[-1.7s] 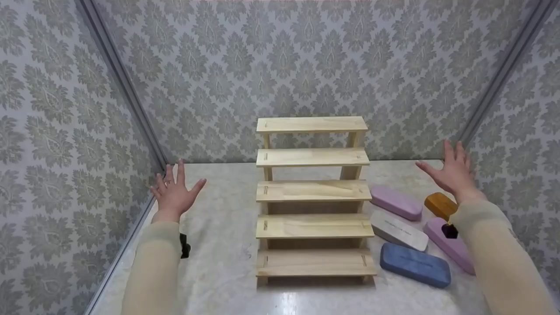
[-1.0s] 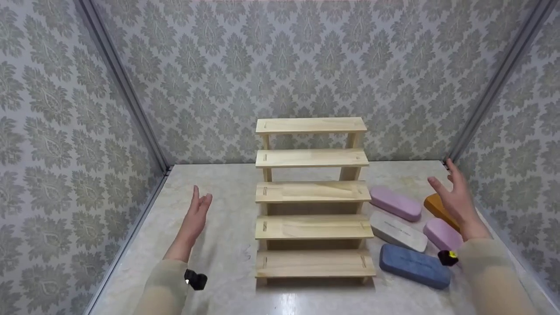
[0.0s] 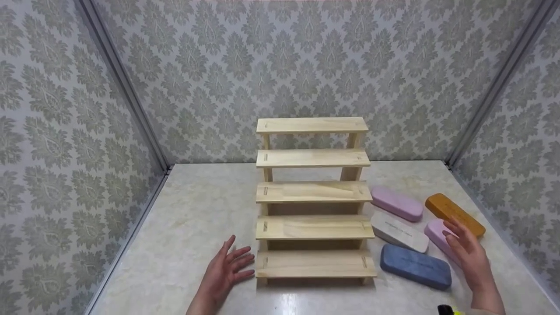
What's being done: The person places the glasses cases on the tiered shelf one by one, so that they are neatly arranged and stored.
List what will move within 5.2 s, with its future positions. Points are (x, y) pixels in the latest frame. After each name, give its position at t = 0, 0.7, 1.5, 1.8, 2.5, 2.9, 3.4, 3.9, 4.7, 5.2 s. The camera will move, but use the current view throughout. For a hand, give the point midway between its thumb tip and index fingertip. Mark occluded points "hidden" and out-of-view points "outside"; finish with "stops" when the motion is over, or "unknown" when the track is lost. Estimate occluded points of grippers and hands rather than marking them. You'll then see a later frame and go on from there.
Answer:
blue glasses case: (416, 266) (416, 266) (415, 266) (416, 266) (421, 266) (434, 253) (430, 223) (418, 186) (377, 139) (350, 122)
left hand: (227, 236) (251, 250) (255, 255) stops
right hand: (441, 221) (425, 247) (422, 264) (424, 266) (432, 261) (446, 251) (446, 223) (433, 187) (390, 138) (363, 119)

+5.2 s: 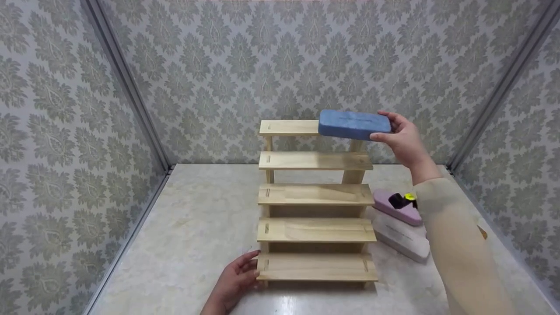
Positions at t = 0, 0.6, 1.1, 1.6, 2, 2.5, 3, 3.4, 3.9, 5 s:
blue glasses case: (354, 125) (327, 119) (320, 120) stops
right hand: (367, 122) (340, 113) (335, 116) (333, 116) unknown

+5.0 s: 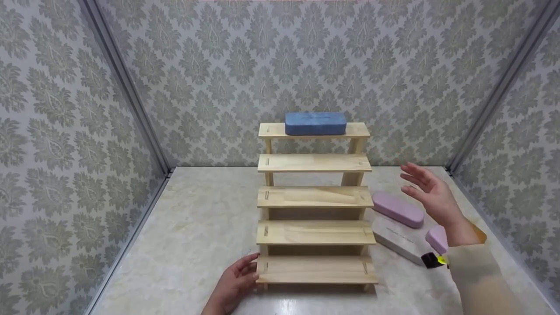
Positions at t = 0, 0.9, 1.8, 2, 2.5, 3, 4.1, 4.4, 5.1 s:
white glasses case: (400, 242) (400, 242) (401, 240) (401, 239) (400, 240) (403, 240) (416, 223) (420, 215) (396, 184)
right hand: (398, 173) (416, 222) (411, 240) (410, 242) (409, 243) (414, 242) (429, 228) (433, 221) (412, 189)

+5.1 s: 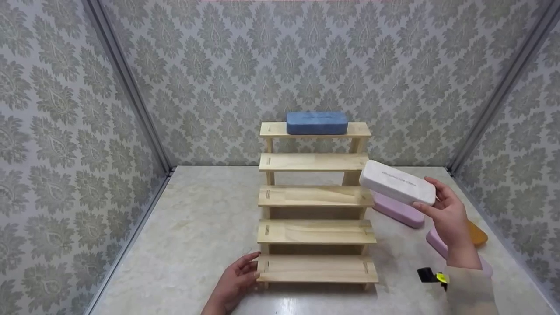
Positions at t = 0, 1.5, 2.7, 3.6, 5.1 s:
white glasses case: (397, 184) (319, 156) stops
right hand: (413, 189) (333, 152) (331, 152) (341, 154) (406, 188)

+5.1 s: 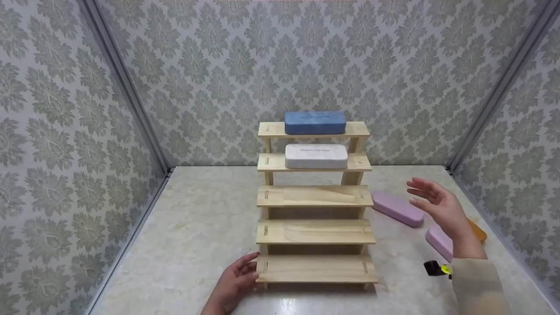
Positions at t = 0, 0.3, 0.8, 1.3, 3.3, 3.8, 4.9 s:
pink glasses case: (441, 244) (441, 244) (441, 244) (441, 244) hidden hidden (440, 221)
right hand: (404, 187) (422, 201) (450, 220) (470, 233) unknown

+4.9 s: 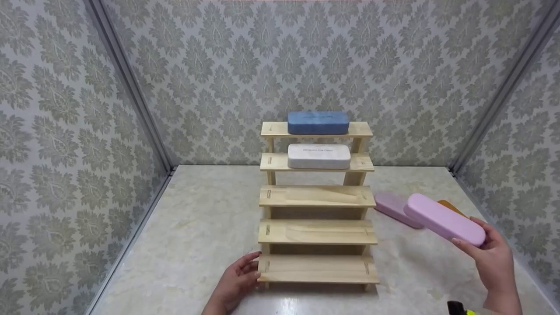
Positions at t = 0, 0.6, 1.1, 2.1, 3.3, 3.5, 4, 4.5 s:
pink glasses case: (445, 220) (415, 206) (379, 194) (325, 191) (319, 192) stops
right hand: (454, 224) (424, 210) (391, 196) (336, 188) (330, 188) (330, 187) (331, 187) (342, 188)

